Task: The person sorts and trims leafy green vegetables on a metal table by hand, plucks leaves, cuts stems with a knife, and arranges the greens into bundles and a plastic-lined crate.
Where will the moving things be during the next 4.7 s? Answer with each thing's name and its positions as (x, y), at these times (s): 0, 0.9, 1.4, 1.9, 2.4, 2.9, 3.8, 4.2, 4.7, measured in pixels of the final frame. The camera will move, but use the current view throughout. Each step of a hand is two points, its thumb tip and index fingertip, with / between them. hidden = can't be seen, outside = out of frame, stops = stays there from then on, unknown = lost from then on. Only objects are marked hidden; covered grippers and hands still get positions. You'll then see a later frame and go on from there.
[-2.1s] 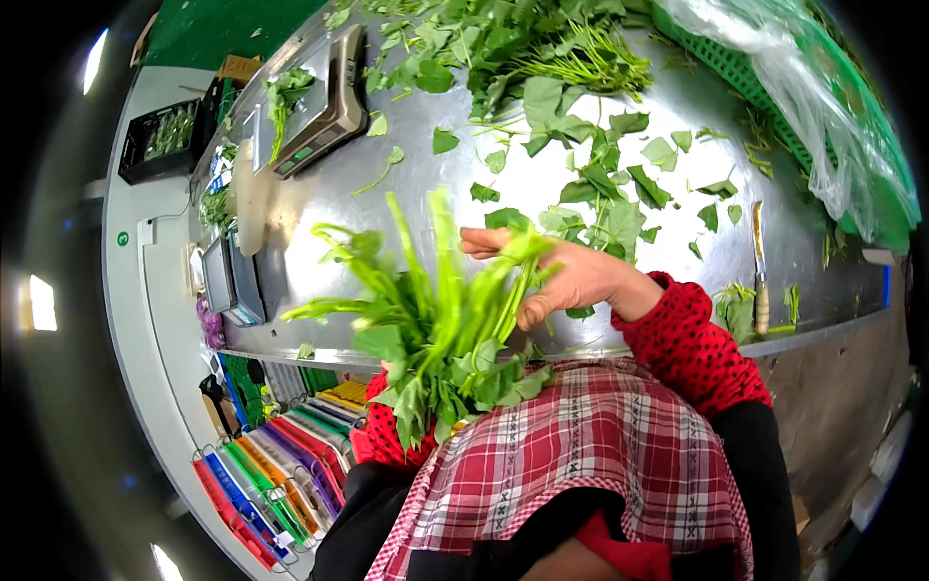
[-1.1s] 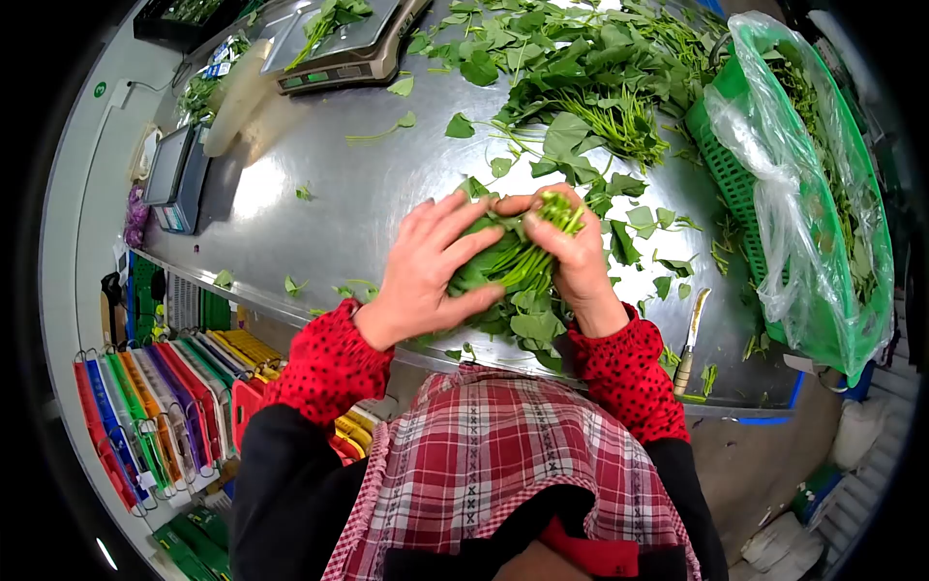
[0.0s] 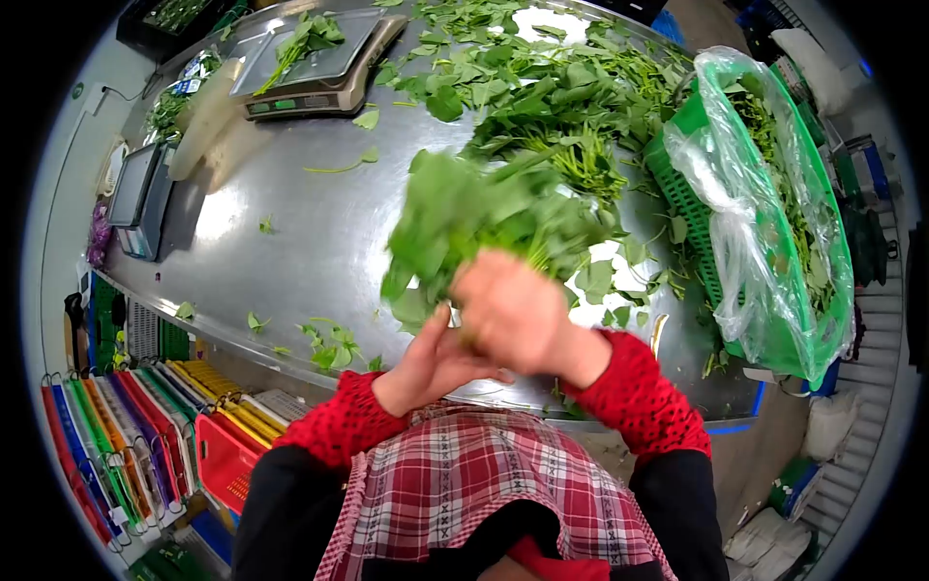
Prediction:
bunch of leafy greens: (486, 232) (315, 163) stops
bunch of leafy greens: (552, 142) (552, 142) (552, 142) (550, 140) (574, 133) (515, 150) (515, 217) (459, 293) (357, 209)
wooden-handled knife: (658, 334) (658, 334) (658, 334) (656, 353) (655, 365) (598, 238) (629, 265) (568, 270) (504, 293)
left hand: (444, 306)/(510, 326) (288, 203)/(276, 191) (501, 201)/(495, 168) (556, 186)/(583, 157) (570, 171)/(607, 159) (543, 205)/(557, 174) (566, 214)/(555, 209) (515, 269)/(541, 248) (404, 191)/(392, 170)
right hand: (476, 319)/(476, 315) (512, 232)/(531, 197) (551, 191)/(562, 163) (593, 207)/(612, 167) (636, 400)/(657, 393) (580, 246)/(582, 255) (612, 268)/(610, 274) (563, 301)/(571, 306) (483, 327)/(474, 334)

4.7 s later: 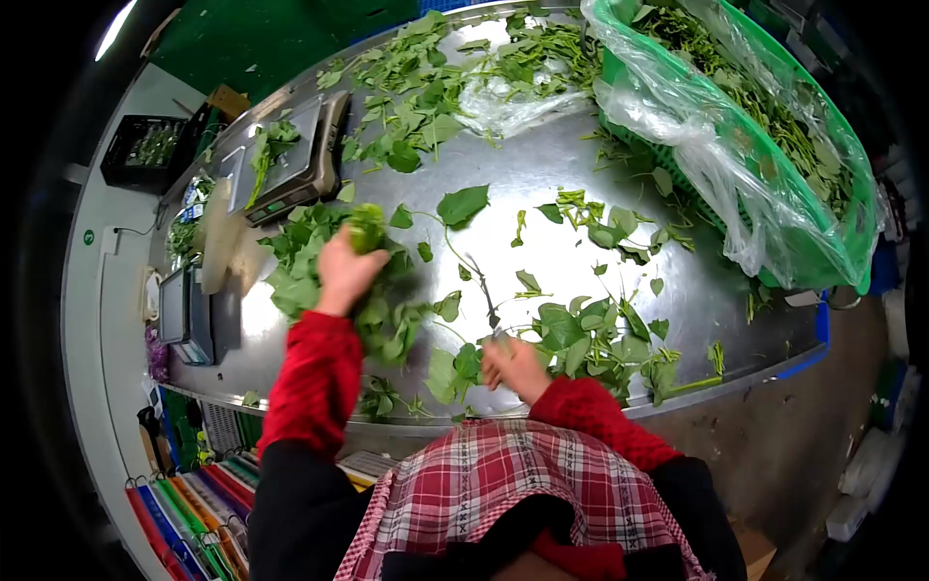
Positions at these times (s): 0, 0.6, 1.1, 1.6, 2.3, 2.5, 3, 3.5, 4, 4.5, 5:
bunch of leafy greens: (356, 276) (397, 295) (495, 347) (378, 366) (439, 320) (471, 330) (471, 339) (488, 353) (483, 348) (449, 385) (450, 410)
wooden-handled knife: (491, 309) (646, 288) (652, 236) (545, 322) (663, 315) stops
left hand: (377, 251)/(363, 237) (467, 275)/(442, 251) (506, 347)/(494, 312) (425, 347)/(412, 332) (520, 320)/(478, 264) (465, 275)/(436, 237) (479, 346)/(468, 343) (488, 358)/(498, 357) (493, 363)/(501, 357) (419, 426)/(449, 391) (424, 460)/(453, 425)
right hand: (483, 345)/(483, 353) (626, 328)/(620, 330) (646, 260)/(632, 272) (551, 347)/(550, 353) (522, 355)/(535, 335) (515, 341)/(520, 348) (474, 354)/(481, 349) (492, 368)/(486, 363) (493, 358)/(488, 360) (481, 422)/(457, 406) (538, 325)/(521, 328)

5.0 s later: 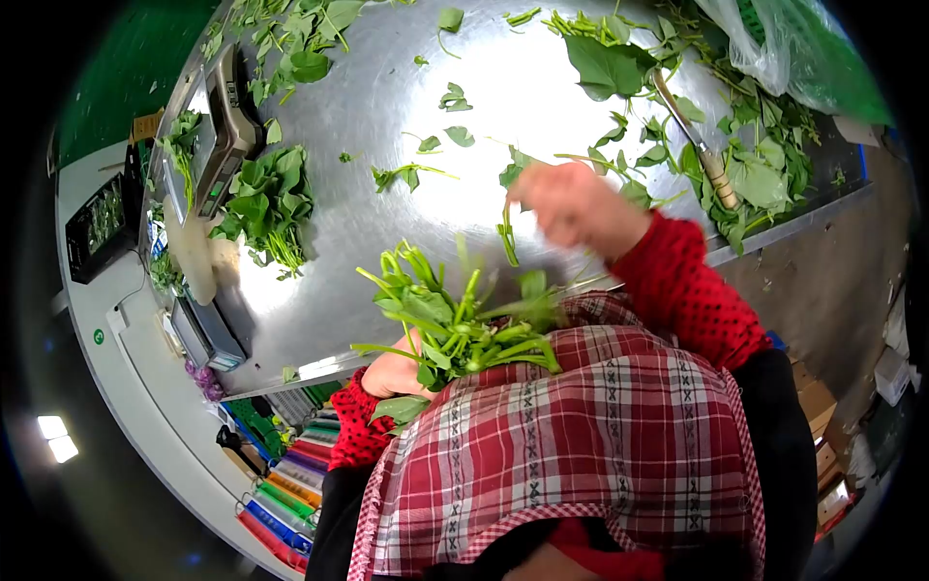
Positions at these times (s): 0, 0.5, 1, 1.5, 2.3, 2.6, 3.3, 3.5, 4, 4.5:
bunch of leafy greens: (457, 331) (442, 337) (465, 326) (470, 326) (490, 326) (494, 330) (499, 325) (497, 323) (501, 325) (498, 335)
left hand: (448, 400)/(468, 346) (455, 400)/(465, 340) (459, 405)/(469, 333) (462, 381)/(471, 348) (461, 392)/(481, 349) (463, 393)/(489, 335) (466, 389)/(493, 336) (462, 388)/(492, 339) (472, 396)/(489, 329) (461, 403)/(487, 327)
right hand: (524, 198)/(505, 206) (543, 267)/(476, 295) (515, 254)/(518, 280) (639, 125)/(606, 135) (574, 152)/(575, 186) (502, 296)/(538, 284) (502, 273)/(482, 213) (526, 130)/(519, 128) (514, 110)/(488, 139) (442, 295)/(462, 278)

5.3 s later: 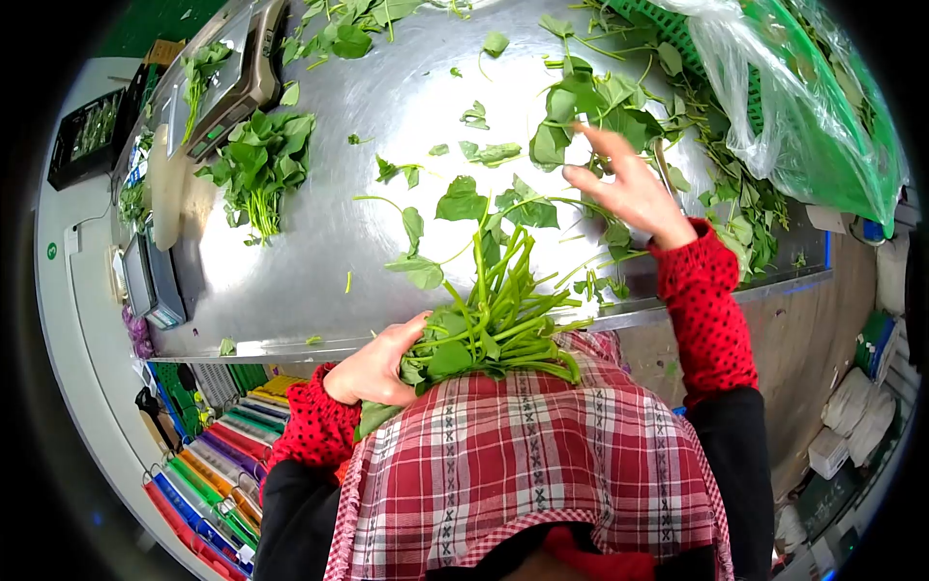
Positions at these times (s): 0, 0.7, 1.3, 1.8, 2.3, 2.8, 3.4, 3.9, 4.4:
bunch of leafy greens: (482, 327) (483, 323) (480, 326) (483, 325) (467, 326) (461, 323) (433, 330) (445, 325) (434, 321)
left hand: (418, 388)/(455, 318) (422, 383)/(448, 304) (422, 389)/(445, 332) (420, 387)/(451, 323) (425, 393)/(442, 318) (419, 386)/(436, 317) (412, 382)/(418, 347) (426, 388)/(439, 334) (432, 384)/(447, 334)
right hand: (563, 175)/(583, 123) (502, 216)/(504, 224) (546, 147)/(542, 131) (651, 93)/(629, 74) (635, 136)/(620, 152) (512, 217)/(504, 218) (529, 246)/(538, 236) (500, 292)/(487, 274) (545, 241)/(544, 239)

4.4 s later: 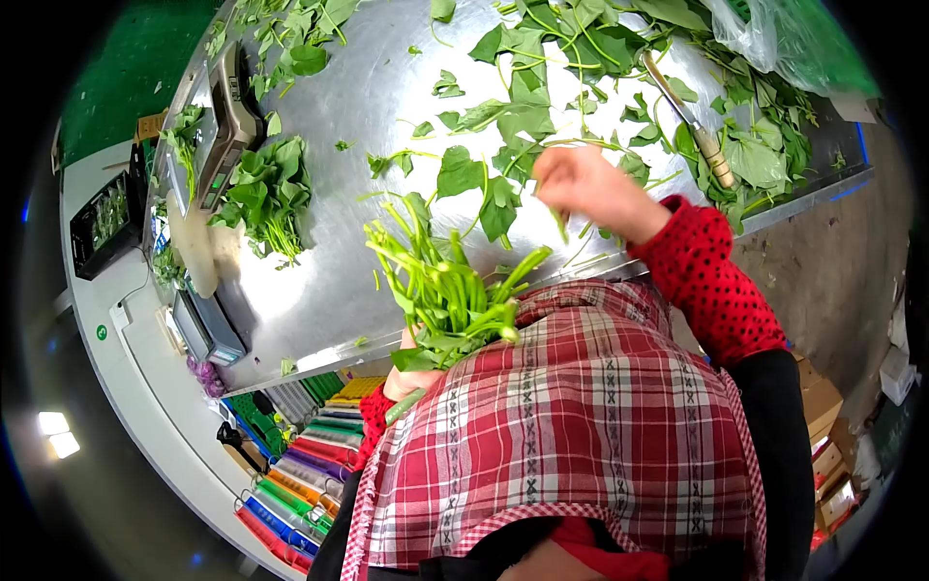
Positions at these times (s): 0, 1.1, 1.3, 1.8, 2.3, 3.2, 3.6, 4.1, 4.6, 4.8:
bunch of leafy greens: (450, 302) (435, 305) (431, 310) (428, 294) (535, 23) (188, 13) (405, 192) (431, 188) stops
left hand: (458, 367)/(468, 312) (448, 369)/(459, 319) (451, 366)/(458, 316) (450, 364)/(446, 329) (386, 191)/(336, 186) (434, 192)/(465, 179) (410, 236)/(452, 210) (466, 240)/(490, 214) (502, 242)/(510, 213) (499, 239)/(512, 217)
right hand: (537, 193)/(538, 192) (469, 287)/(470, 284) (554, 126)/(553, 113) (398, 294)/(366, 201) outside (250, 138)/(210, 160) (485, 300)/(434, 303) (490, 231)/(513, 227) (426, 184)/(450, 173) (439, 167)/(456, 168)

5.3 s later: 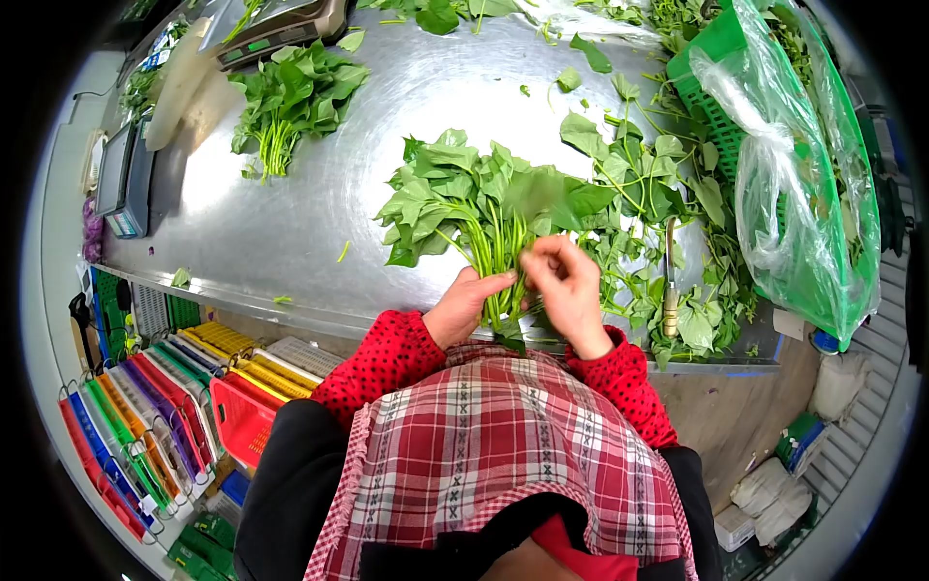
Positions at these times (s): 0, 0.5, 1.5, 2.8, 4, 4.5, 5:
bunch of leafy greens: (482, 218) (484, 197) (486, 203) (484, 207) (491, 204) (479, 196) (461, 177)
left hand: (511, 275)/(525, 265) (516, 250)/(528, 244) (514, 248)/(524, 245) (492, 250)/(522, 245) (523, 270)/(522, 247) (505, 267)/(518, 246) (494, 221)/(515, 217)
right hand: (524, 259)/(527, 258) (581, 303)/(594, 299) (566, 342)/(570, 337) (519, 218)/(522, 221) (553, 234)/(572, 218) (536, 281)/(532, 278) (554, 311)/(564, 265)

